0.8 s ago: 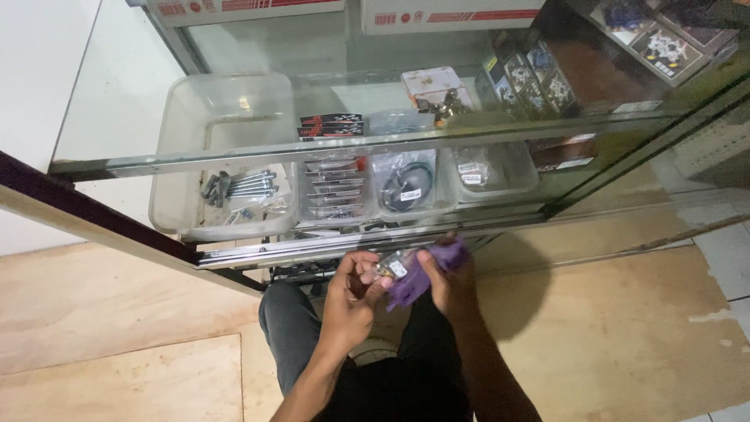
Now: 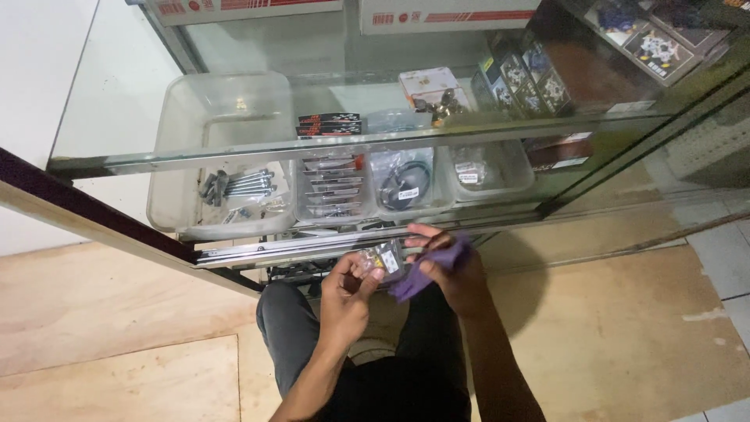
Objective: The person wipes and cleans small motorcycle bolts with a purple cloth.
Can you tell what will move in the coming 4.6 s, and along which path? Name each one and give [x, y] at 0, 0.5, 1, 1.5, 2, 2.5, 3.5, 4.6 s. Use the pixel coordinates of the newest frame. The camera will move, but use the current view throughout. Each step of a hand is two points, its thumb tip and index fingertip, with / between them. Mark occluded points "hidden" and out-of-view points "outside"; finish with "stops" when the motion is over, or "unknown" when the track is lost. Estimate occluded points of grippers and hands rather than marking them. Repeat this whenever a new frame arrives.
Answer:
purple cloth: [429, 268] [427, 266] [417, 273] [418, 277] [409, 280] [412, 285] [446, 264] [419, 272]
small clear plastic bag of bolts: [382, 260] [383, 259] [383, 268] [392, 267] [387, 266] [387, 276] [391, 276] [378, 278]
left hand: [382, 271]/[376, 266] [380, 271]/[379, 262] [389, 278]/[391, 273] [392, 279]/[394, 280] [387, 276]/[387, 281] [390, 283]/[389, 289] [376, 277]/[374, 288] [385, 277]/[376, 275]
right hand: [424, 258]/[428, 251] [422, 250]/[432, 244] [404, 266]/[408, 256] [401, 272]/[406, 261] [400, 278]/[408, 262] [395, 273]/[403, 262] [440, 246]/[435, 241] [403, 264]/[410, 265]

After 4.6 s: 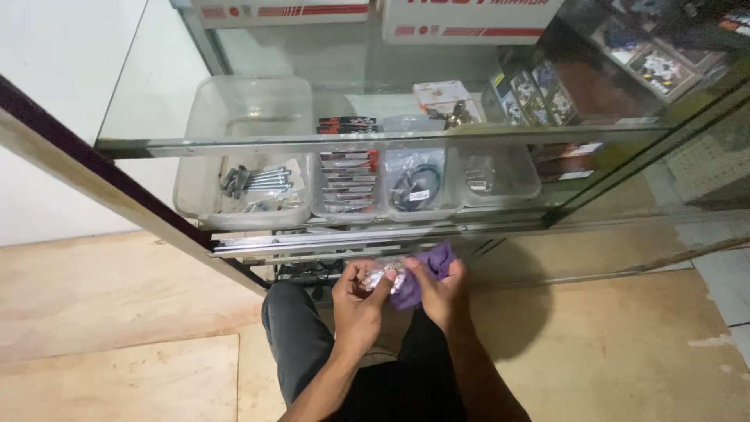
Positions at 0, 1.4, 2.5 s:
left hand: [391, 273]/[383, 271] [387, 270]/[371, 252] [396, 283]/[388, 265]
right hand: [408, 264]/[415, 266] [421, 265]/[421, 246] [411, 272]/[419, 246]

